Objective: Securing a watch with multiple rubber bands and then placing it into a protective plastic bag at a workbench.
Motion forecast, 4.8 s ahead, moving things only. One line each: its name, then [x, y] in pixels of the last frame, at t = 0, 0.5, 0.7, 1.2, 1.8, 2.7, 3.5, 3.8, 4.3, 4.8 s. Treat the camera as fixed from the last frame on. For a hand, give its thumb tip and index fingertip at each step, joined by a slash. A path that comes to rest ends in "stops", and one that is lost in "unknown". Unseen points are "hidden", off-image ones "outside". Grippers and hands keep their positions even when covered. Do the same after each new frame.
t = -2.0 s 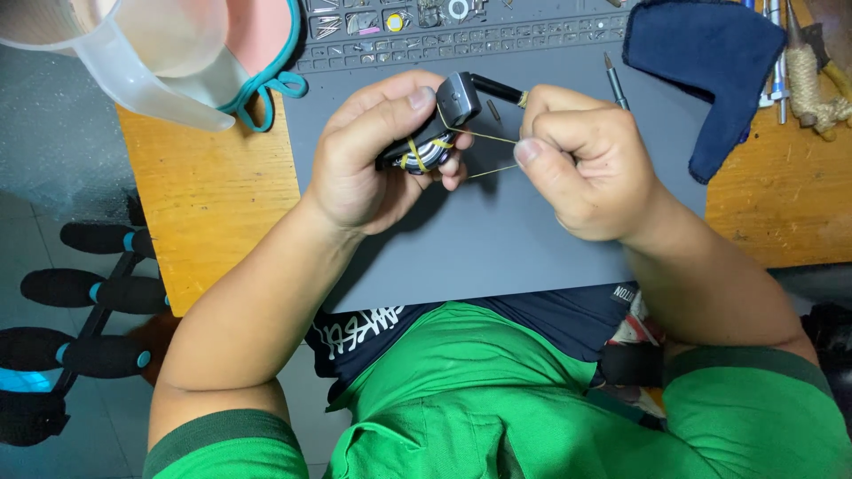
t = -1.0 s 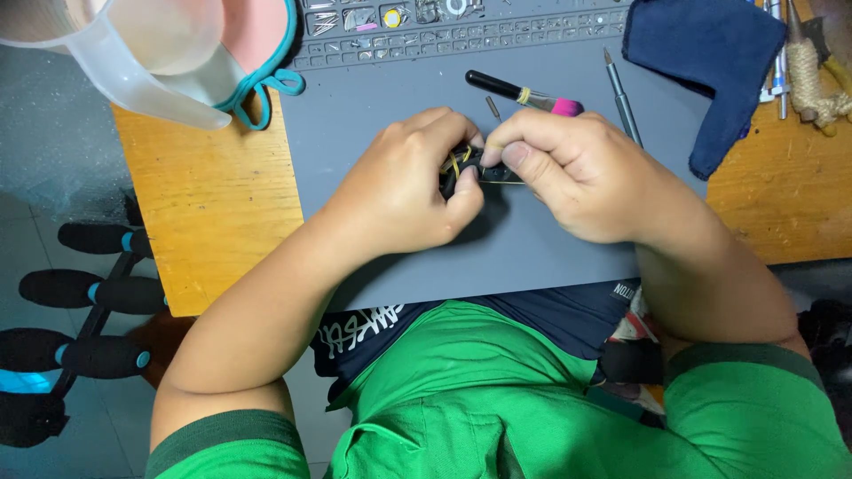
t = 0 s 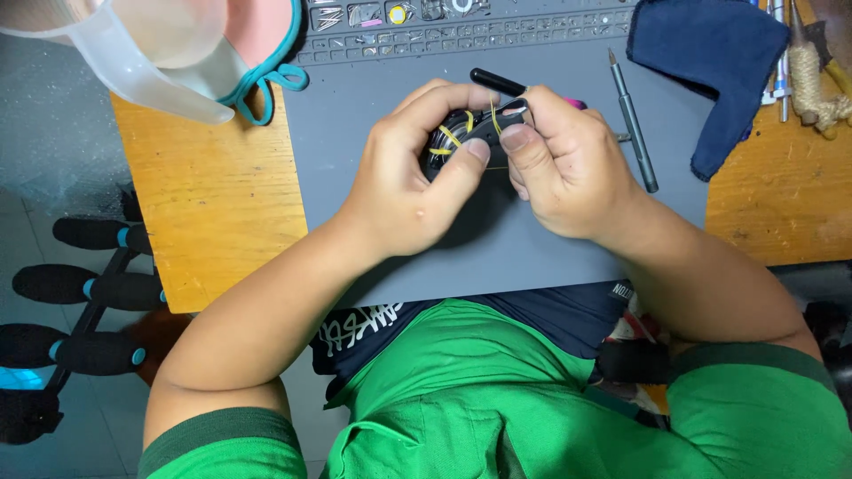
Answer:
black wristwatch: [463, 134] [472, 135] [466, 132] [450, 119] [453, 146] [464, 157] [457, 129] [449, 127] [446, 128] [460, 179]
yellow rubber band: [495, 125] [505, 127] [497, 125] [478, 124] [480, 146] [510, 187] [490, 134] [482, 130] [479, 133] [496, 189]
left hand: [475, 142]/[488, 104] [493, 151]/[501, 113] [488, 134]/[492, 115] [469, 116]/[479, 119] [471, 152]/[490, 148] [488, 165]/[493, 150] [475, 129]/[476, 109] [470, 124]/[475, 116] [466, 126]/[477, 121] [480, 191]/[501, 185]
right hand: [506, 132]/[519, 155] [514, 136]/[517, 146] [505, 131]/[529, 152] [499, 161]/[493, 162] [531, 136]/[537, 164] [550, 184]/[497, 148] [512, 170]/[498, 169] [502, 171]/[488, 172] [503, 167]/[486, 169] [538, 150]/[558, 182]

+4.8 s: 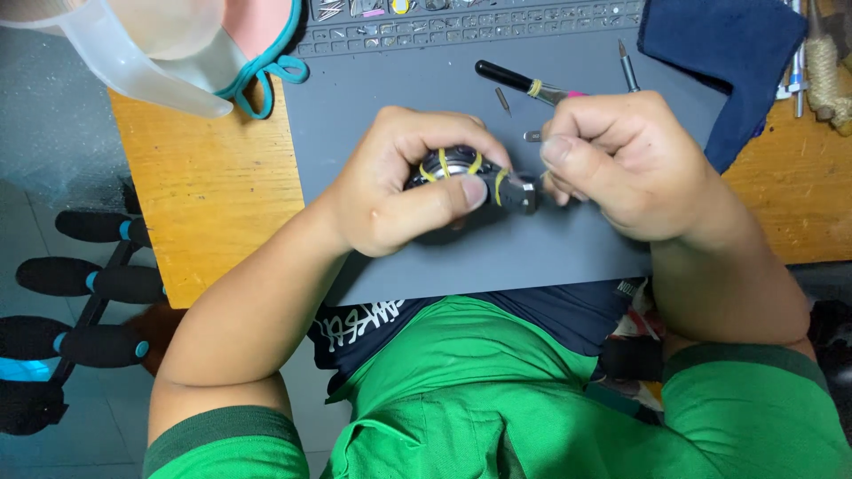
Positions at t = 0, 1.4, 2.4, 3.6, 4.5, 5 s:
black wristwatch: [463, 177] [444, 121] [471, 147] [458, 195] [459, 153] [467, 137]
yellow rubber band: [501, 188] [492, 127] [503, 134] [494, 210] [496, 130] [500, 114]
left hand: [484, 190]/[506, 184] [450, 112]/[476, 98] [491, 149]/[493, 130] [479, 208]/[507, 198] [480, 150]/[491, 118] [486, 133]/[492, 99]
right hand: [545, 147]/[565, 180] [560, 134]/[565, 94] [534, 234]/[530, 191] [721, 200]/outside [584, 263]/[668, 44] [554, 271]/[561, 150]

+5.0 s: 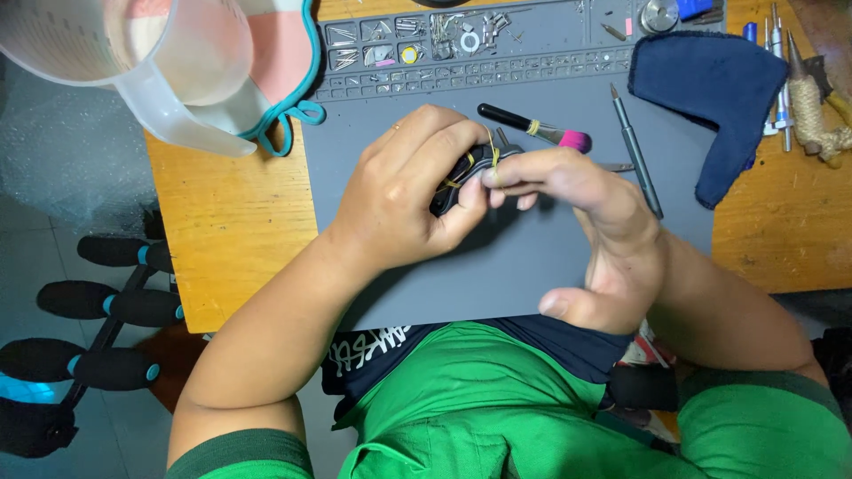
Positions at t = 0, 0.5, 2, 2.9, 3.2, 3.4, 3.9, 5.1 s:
black wristwatch: [465, 174] [456, 171] [447, 165] [458, 193] [462, 191] [455, 185] [455, 173] [503, 184]
yellow rubber band: [494, 156] [485, 152] [472, 165] [513, 195] [491, 194] [488, 188] [521, 182] [511, 185]
left hand: [481, 171]/[487, 142] [476, 168]/[480, 137] [449, 140]/[476, 153] [471, 191]/[493, 185] [480, 200]/[500, 184] [475, 198]/[496, 178] [480, 181]/[495, 161] [496, 202]/[500, 180]
right hand: [545, 295]/[547, 188] [519, 247]/[525, 234] [479, 268]/[496, 238] [618, 156]/[578, 115] [577, 135]/[547, 112] [644, 132]/[572, 91] [784, 204]/[625, 22] [566, 205]/[549, 148]

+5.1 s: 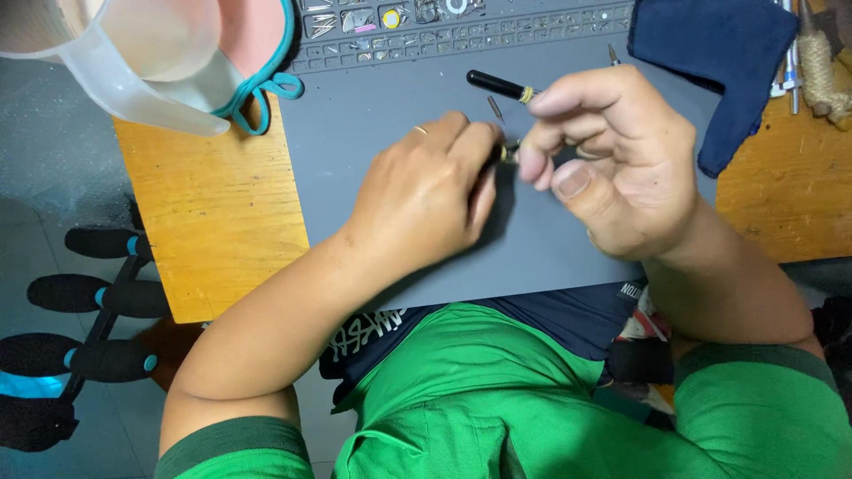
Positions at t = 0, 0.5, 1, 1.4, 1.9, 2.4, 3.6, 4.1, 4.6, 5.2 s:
black wristwatch: [498, 154] [495, 245] [491, 229] [470, 226] [464, 185] [451, 151] [473, 146] [480, 140] [467, 125] [461, 129]
yellow rubber band: [506, 154] [532, 246] [532, 228] [527, 221] [498, 198] [485, 151] [497, 141] [502, 143] [482, 121] [481, 119]
left hand: [491, 175]/[495, 149] [507, 264]/[522, 259] [519, 254]/[528, 237] [501, 252]/[512, 246] [488, 197]/[491, 205] [474, 140]/[478, 136] [481, 132]/[505, 119] [494, 150]/[506, 125] [460, 106]/[479, 84] [452, 96]/[480, 92]
right hand: [565, 174]/[548, 110] [570, 247]/[513, 208] [642, 261]/[528, 185] [712, 280]/[582, 56] [664, 328]/[628, 60] [523, 311]/[490, 230] [534, 213]/[525, 183] [598, 141]/[572, 73] [533, 198]/[566, 161] [501, 197]/[534, 164]

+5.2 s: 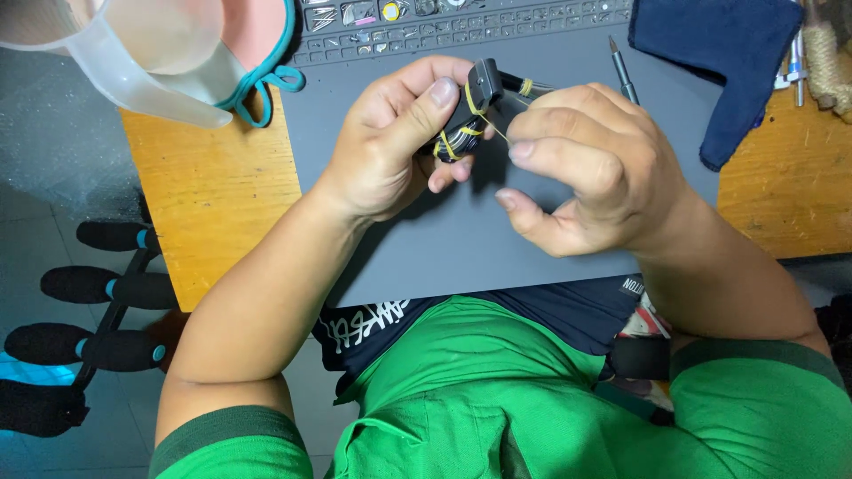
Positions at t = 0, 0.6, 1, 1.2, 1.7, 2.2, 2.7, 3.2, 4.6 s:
black wristwatch: [461, 122] [472, 123] [452, 89] [444, 83] [448, 74] [471, 114] [478, 115] [479, 125] [471, 110]
yellow rubber band: [479, 112] [486, 124] [474, 83] [469, 72] [483, 82] [514, 104] [512, 101] [514, 108] [513, 86]
left hand: [450, 89]/[480, 86] [457, 101]/[480, 86] [447, 92]/[460, 68] [445, 84]/[452, 60] [456, 94]/[474, 78] [484, 134]/[485, 69] [494, 148]/[502, 79] [493, 156]/[500, 84] [504, 153]/[473, 47]
right hand: [500, 189]/[530, 154] [564, 131]/[575, 86] [691, 120]/outside [689, 151]/outside [621, 248]/outside [527, 119]/[652, 4] [526, 109]/[537, 53] [528, 113]/[527, 62] [524, 101]/[522, 43]

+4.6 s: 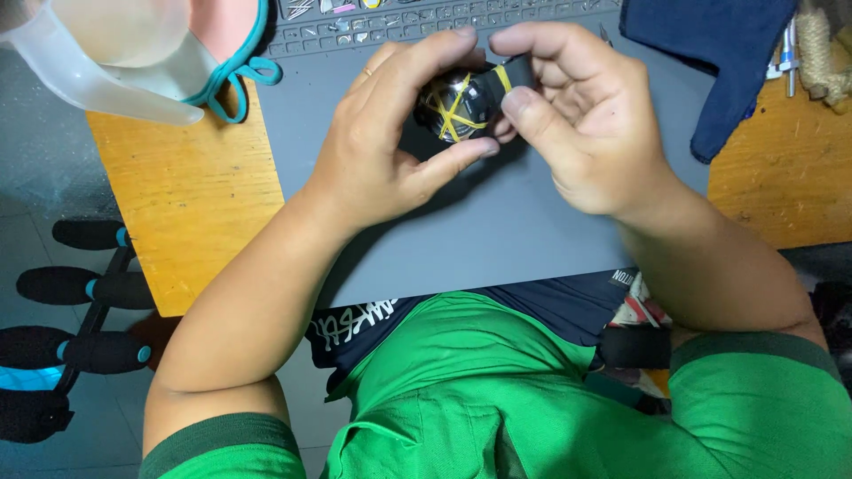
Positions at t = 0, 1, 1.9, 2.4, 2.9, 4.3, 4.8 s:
black wristwatch: [461, 104] [436, 71] [307, 105] [309, 100] [298, 61] [312, 92] [312, 92]
yellow rubber band: [505, 79] [483, 62] [347, 102] [331, 113] hidden [316, 137] [316, 137]
navy blue cloth: [719, 36] [719, 36] [719, 36] [719, 36] [753, 9] hidden outside
left hand: [496, 148]/[462, 37] [446, 116]/[429, 17] [308, 136]/[298, 60] [298, 113]/[321, 47] [305, 127]/[316, 79] [494, 144]/[511, 137] [494, 141]/[510, 130]
right hand: [516, 94]/[513, 33] [482, 73]/[474, 24] outside outside [558, 8]/outside unknown

